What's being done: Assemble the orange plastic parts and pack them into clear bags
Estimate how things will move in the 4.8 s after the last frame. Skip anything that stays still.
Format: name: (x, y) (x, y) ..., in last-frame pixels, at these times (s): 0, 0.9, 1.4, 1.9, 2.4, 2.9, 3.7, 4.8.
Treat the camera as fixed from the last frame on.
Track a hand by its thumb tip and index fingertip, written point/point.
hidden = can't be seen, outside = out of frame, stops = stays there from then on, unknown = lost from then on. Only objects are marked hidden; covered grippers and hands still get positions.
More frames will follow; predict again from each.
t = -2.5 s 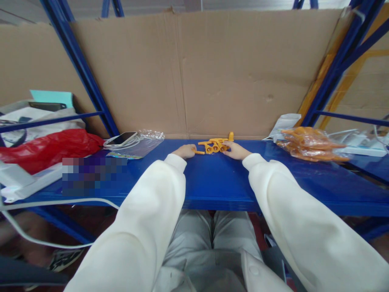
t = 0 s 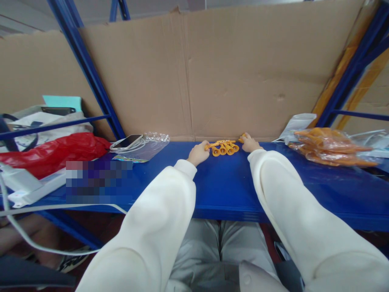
orange plastic socket cap: (242, 139) (245, 134) (241, 140) (239, 144) (238, 144) (231, 145) (228, 144) (228, 147)
right hand: (243, 145)/(239, 137) (244, 138)/(243, 133) (243, 144)/(237, 139) (241, 148)/(234, 143) (240, 148)/(234, 142) (234, 149)/(227, 140) (224, 146)/(226, 147) (226, 141)/(228, 152)

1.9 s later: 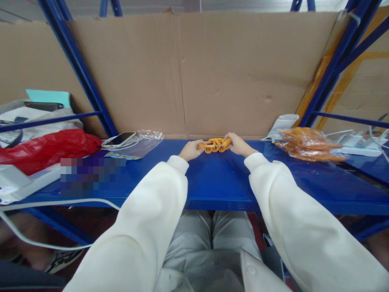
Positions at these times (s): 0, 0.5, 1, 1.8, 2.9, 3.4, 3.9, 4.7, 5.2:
orange plastic socket cap: (227, 142) (227, 142) (221, 143) (217, 142) (217, 144) stops
right hand: (231, 145)/(224, 141) (230, 146)/(225, 140) (224, 146)/(218, 139) (215, 144)/(217, 145) (217, 139)/(218, 150) (218, 137)/(216, 145) (219, 139)/(218, 147) (217, 144)/(220, 147) (218, 138)/(219, 149)

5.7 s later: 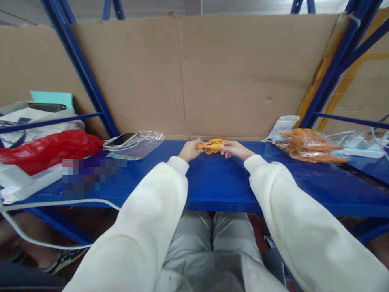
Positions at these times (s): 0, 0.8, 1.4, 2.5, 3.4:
orange plastic socket cap: (218, 146) (218, 146) (218, 146) (203, 153) (211, 150)
left hand: (203, 151)/(203, 146) (202, 151)/(204, 145) (202, 151)/(205, 145) (187, 150)/(193, 144) (209, 157)/(209, 150)
right hand: (216, 145)/(220, 148) (217, 143)/(221, 149) (220, 139)/(220, 150) (224, 154)/(221, 145) (226, 149)/(226, 146)

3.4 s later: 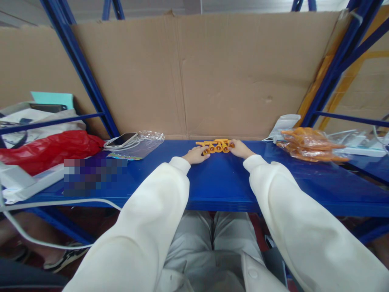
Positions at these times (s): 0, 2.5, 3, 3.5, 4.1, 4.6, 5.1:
orange T-shaped plastic stem: (204, 152) (225, 147) stops
bunch of orange plastic parts: (221, 146) (249, 145) stops
clear bag with printed header: (139, 146) (160, 147) (167, 147) (180, 146) (192, 150) (190, 147) (189, 147)
left hand: (210, 156)/(209, 150) (181, 152)/(179, 149) (181, 151)/(179, 149) (185, 157)/(193, 150) (199, 159)/(200, 152) (191, 154)/(194, 151) (189, 151)/(192, 151)

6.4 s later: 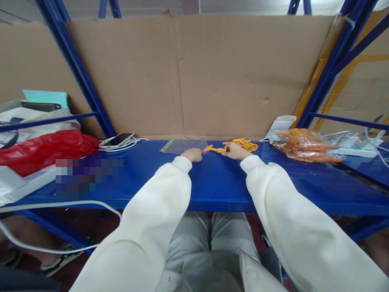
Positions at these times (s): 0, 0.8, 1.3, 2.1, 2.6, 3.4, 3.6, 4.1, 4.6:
orange T-shaped plastic stem: (211, 148) (216, 136) (212, 135) (211, 147) (210, 148) (209, 150) stops
orange plastic socket cap: (222, 151) (227, 140) (225, 138) (223, 145) (222, 145) (220, 146) (220, 147) (218, 147) (217, 147)
left hand: (200, 159)/(205, 154) (199, 158)/(205, 153) (200, 153)/(203, 150) (204, 154)/(209, 153) (203, 154)/(205, 156) (206, 153)/(208, 149) (204, 156)/(208, 152) (206, 153)/(204, 154) (202, 153)/(205, 152)
right hand: (222, 153)/(222, 152) (227, 142)/(226, 139) (225, 141)/(223, 136) (224, 147)/(220, 142) (223, 146)/(219, 142) (222, 147)/(217, 143) (221, 147)/(216, 144) (218, 147)/(217, 142) (216, 147)/(215, 143)

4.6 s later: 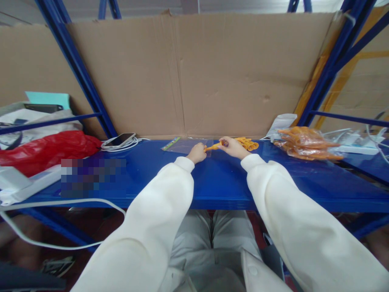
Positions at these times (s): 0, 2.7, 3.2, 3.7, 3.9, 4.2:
orange T-shaped plastic stem: (208, 149) (195, 150) (197, 153) (195, 153) (195, 153) (203, 152)
orange plastic socket cap: (218, 146) (207, 150) hidden hidden hidden hidden
clear bag with printed header: (187, 146) (197, 147) (197, 148) (200, 148) stops
left hand: (203, 152)/(206, 151) (178, 151)/(179, 148) (180, 155)/(181, 152) (182, 155)/(182, 152) (184, 155)/(183, 151) (187, 154)/(186, 148)
right hand: (216, 146)/(216, 142) (204, 152)/(205, 152) (199, 155)/(207, 156) (196, 157)/(200, 157) (198, 157)/(201, 156) (208, 155)/(212, 158)

